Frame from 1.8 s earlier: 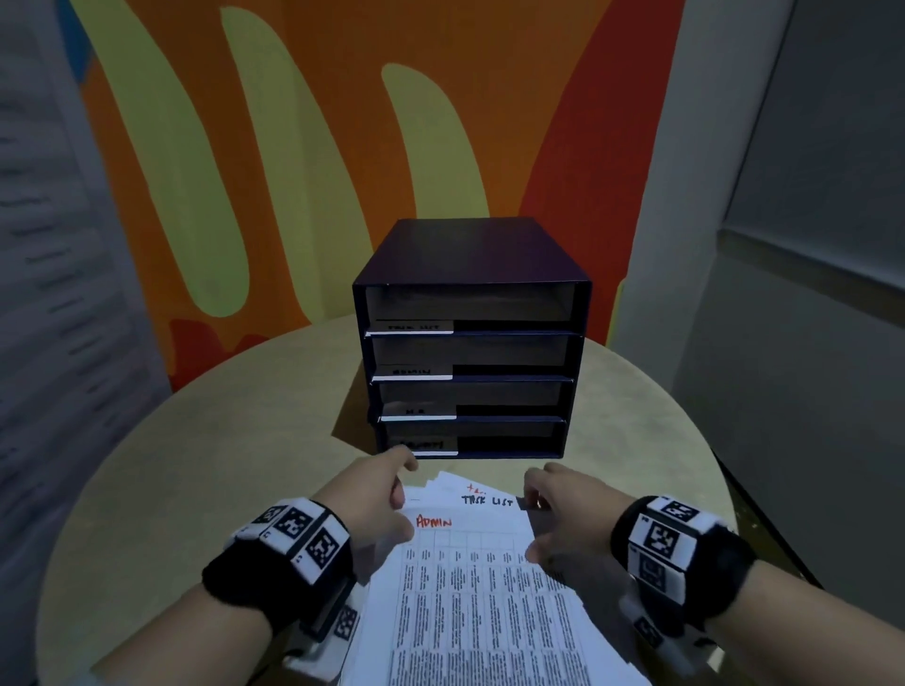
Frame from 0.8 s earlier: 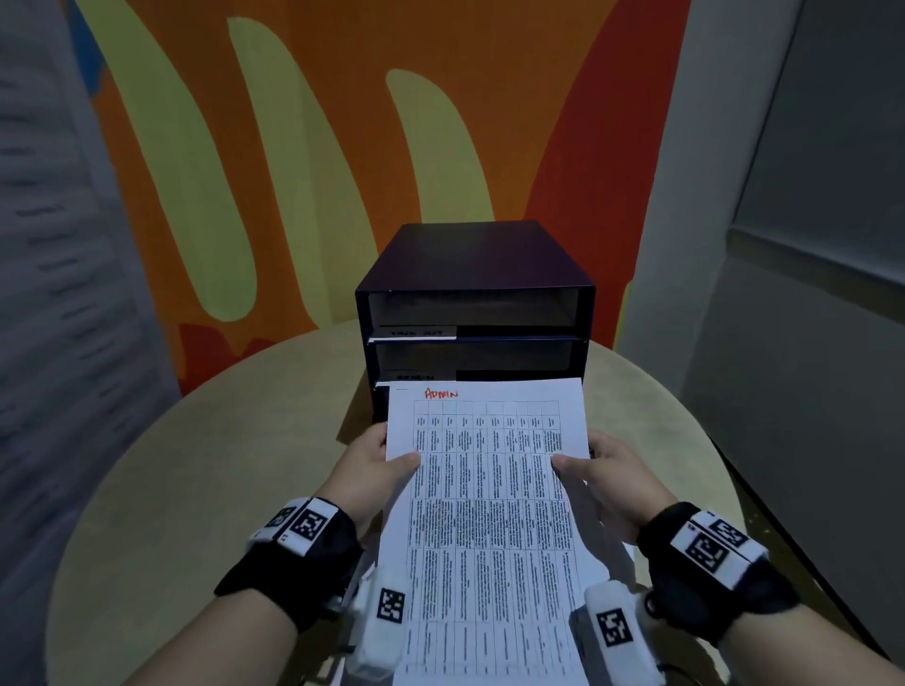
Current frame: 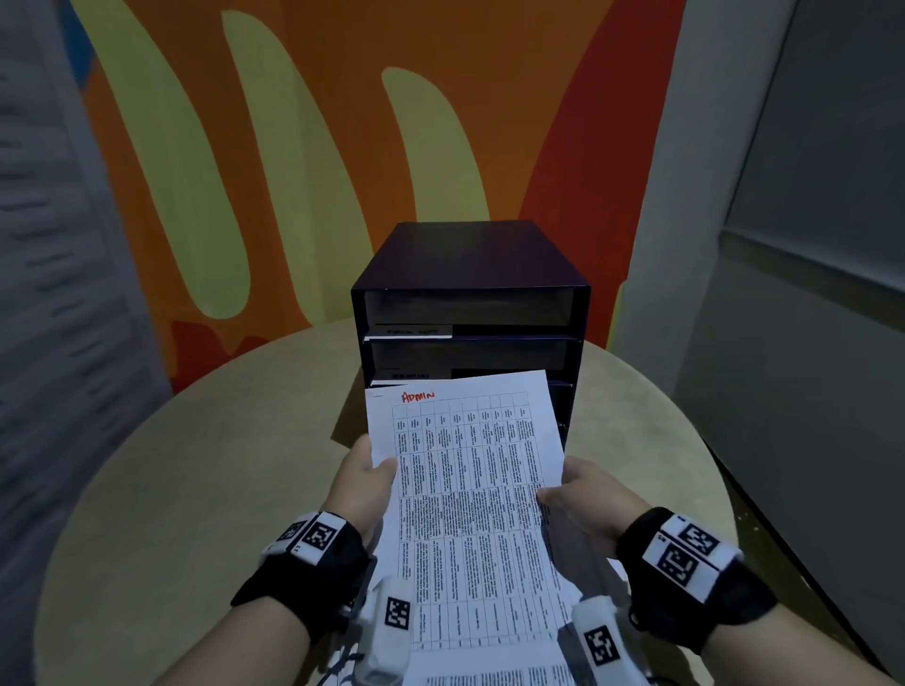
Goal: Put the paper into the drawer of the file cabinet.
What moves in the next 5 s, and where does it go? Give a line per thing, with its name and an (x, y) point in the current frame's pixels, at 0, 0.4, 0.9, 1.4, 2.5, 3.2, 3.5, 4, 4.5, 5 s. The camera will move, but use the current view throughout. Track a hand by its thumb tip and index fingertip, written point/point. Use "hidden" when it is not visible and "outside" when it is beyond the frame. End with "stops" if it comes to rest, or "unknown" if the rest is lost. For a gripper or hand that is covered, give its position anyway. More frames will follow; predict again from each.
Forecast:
printed paper marked ADMIN in red: (470, 509) (472, 509) (487, 488) (474, 419) hidden hidden hidden hidden hidden hidden
left hand: (393, 458)/(405, 434) (394, 449)/(403, 430) (422, 485)/(398, 439) (397, 426)/(397, 383) (460, 377)/(475, 365) (477, 367)/(460, 399) (473, 368)/(458, 387) (479, 362)/(448, 397) (474, 362)/(446, 399) (463, 382)/(455, 378)
right hand: (538, 498)/(520, 483) (538, 501)/(527, 489) (559, 467)/(555, 461) (544, 406)/(547, 400) (505, 373)/(494, 371) (495, 373)/(502, 388) (495, 372)/(505, 378) (499, 372)/(506, 383) (506, 375)/(509, 383) (497, 379)/(505, 378)

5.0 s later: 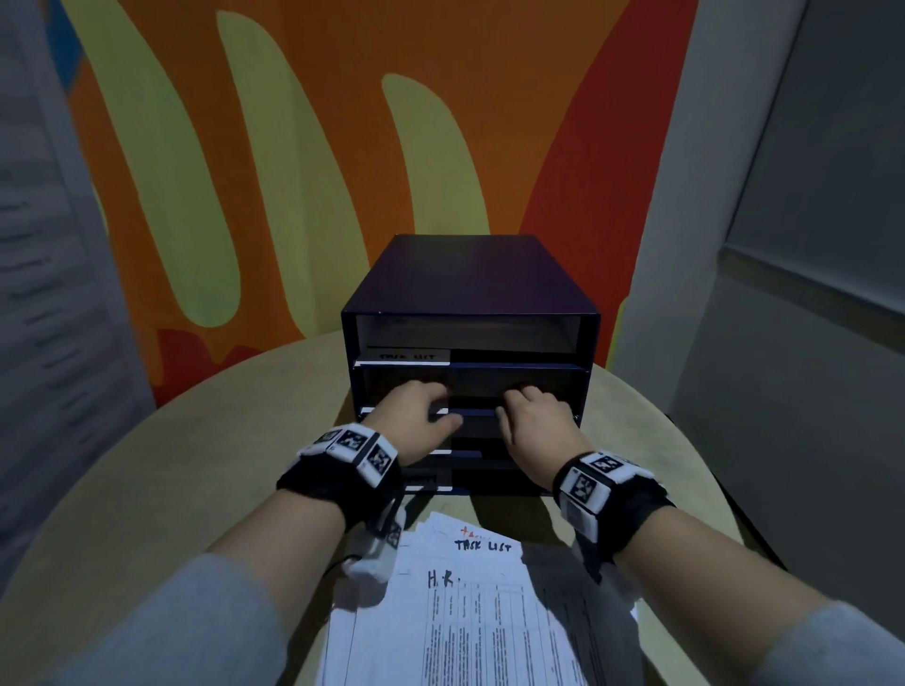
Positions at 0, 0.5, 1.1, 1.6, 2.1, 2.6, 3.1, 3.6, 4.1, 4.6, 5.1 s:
printed paper marked H.R.: (495, 639) (495, 639) (474, 647) (462, 592) (466, 575) (467, 554) (476, 516) (485, 485) (474, 464) (470, 448) hidden
left hand: (460, 411)/(452, 405) (427, 595)/(421, 548) (407, 561)/(402, 562) (378, 474)/(377, 489) (389, 520)/(385, 494) (375, 534)/(374, 481) (395, 492)/(397, 483) (443, 489)/(427, 456) (415, 493)/(448, 453) (426, 454)/(436, 455) (469, 473)/(480, 461)
right hand: (497, 408)/(505, 406) (520, 553)/(519, 529) (524, 611)/(524, 565) (534, 514)/(530, 499) (544, 557)/(537, 528) (550, 546)/(539, 528) (544, 509)/(547, 506) (531, 510)/(535, 489) (500, 459)/(534, 437) (494, 466)/(488, 450) (510, 457)/(505, 458)

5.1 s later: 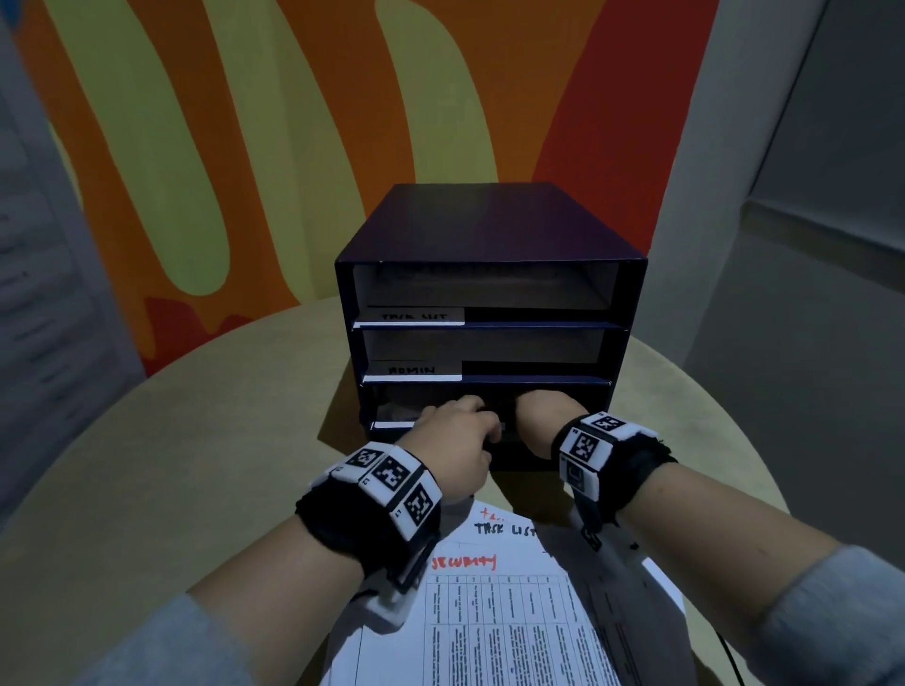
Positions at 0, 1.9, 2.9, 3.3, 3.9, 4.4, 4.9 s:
printed paper marked SECURITY in red: (495, 632) (495, 632) (495, 632) (498, 631) (590, 579) (524, 580) (496, 560)
left hand: (487, 448)/(499, 434) (468, 401)/(436, 429) (422, 638)/(410, 582) (429, 519)/(421, 522) (488, 582)/(499, 514) (427, 469)/(418, 491) (382, 486)/(382, 475)
right hand: (531, 429)/(525, 430) (525, 411)/(532, 423) (557, 640)/(540, 562) (572, 538)/(594, 523) (650, 441)/(659, 444) (600, 470)/(614, 460) (604, 521)/(581, 510)

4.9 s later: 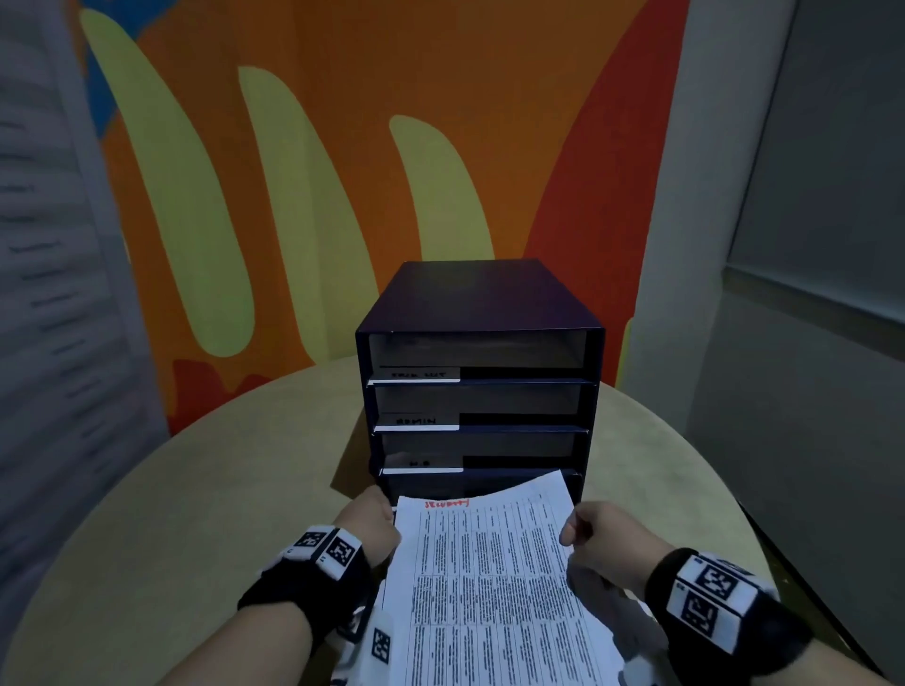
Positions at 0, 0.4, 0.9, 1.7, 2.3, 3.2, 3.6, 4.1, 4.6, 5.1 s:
printed paper marked SECURITY in red: (491, 594) (487, 578) (486, 551) (482, 513) (499, 500) hidden hidden hidden hidden hidden
left hand: (389, 527)/(389, 517) (396, 543)/(410, 528) (400, 541)/(418, 526) (422, 517)/(424, 494) (459, 518)/(462, 514) (483, 498)/(469, 501) (488, 509)/(447, 521) (498, 513)/(453, 516) (488, 506)/(448, 521) (462, 535)/(448, 531)
right hand: (588, 558)/(567, 548) (579, 534)/(559, 525) (562, 528)/(552, 517) (554, 523)/(542, 514) (551, 505)/(537, 508) (511, 518)/(514, 515) (522, 520)/(520, 515) (527, 522)/(524, 514) (528, 518)/(519, 510) (523, 506)/(523, 514)

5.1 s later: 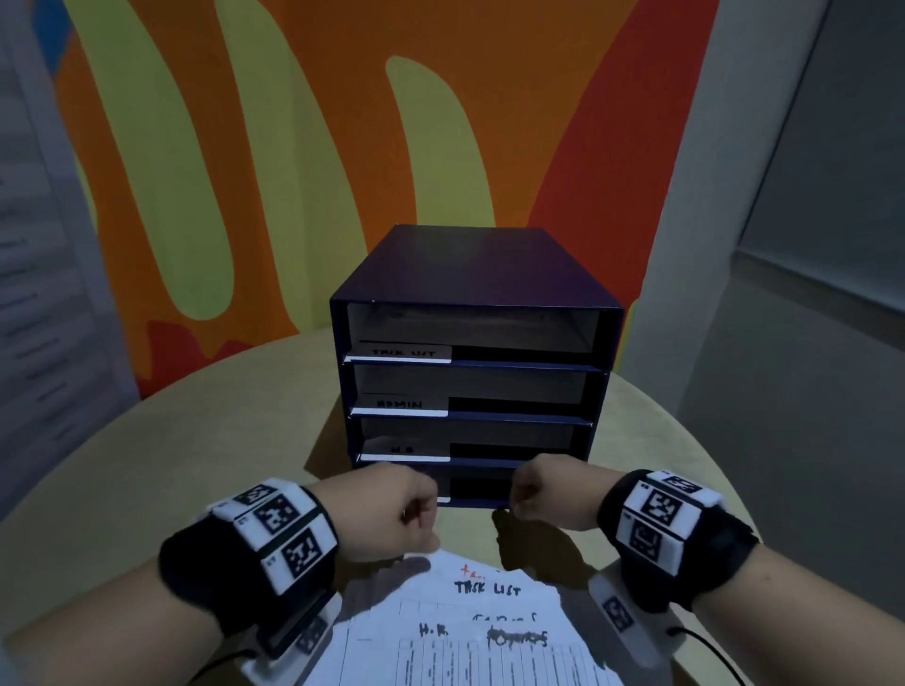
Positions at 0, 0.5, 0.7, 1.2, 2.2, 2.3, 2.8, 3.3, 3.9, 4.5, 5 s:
printed paper marked H.R. with a crossed-out word: (481, 661) (481, 661) (476, 677) (471, 600) (473, 524) (474, 495) (484, 455) (471, 569) (473, 591) (471, 488) (476, 468)
left hand: (445, 537)/(429, 530) outside/(421, 619) (424, 632)/(413, 614) (396, 499)/(384, 507) (381, 405)/(402, 401) (376, 367)/(399, 360) (401, 416)/(417, 385) (367, 531)/(354, 474) (360, 567)/(374, 528) (407, 478)/(401, 446) (426, 495)/(444, 455)
right hand: (515, 504)/(514, 511) (523, 669)/(515, 604) (526, 630)/(531, 587) (539, 538)/(526, 492) (565, 444)/(557, 419) (581, 411)/(569, 384) (578, 464)/(572, 403) (564, 561)/(534, 536) (566, 599)/(539, 580) (535, 504)/(539, 493) (513, 504)/(528, 456)

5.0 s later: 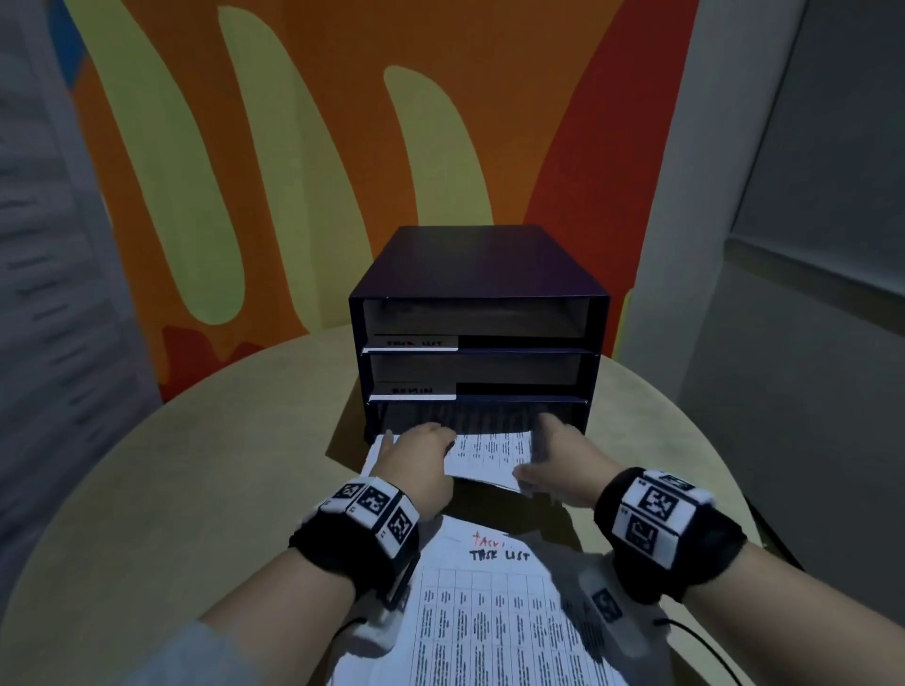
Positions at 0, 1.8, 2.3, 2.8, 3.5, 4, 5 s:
printed paper marked TASK LIST in black: (495, 632) (495, 632) (495, 632) (495, 632) (495, 632) (513, 668) (502, 599)

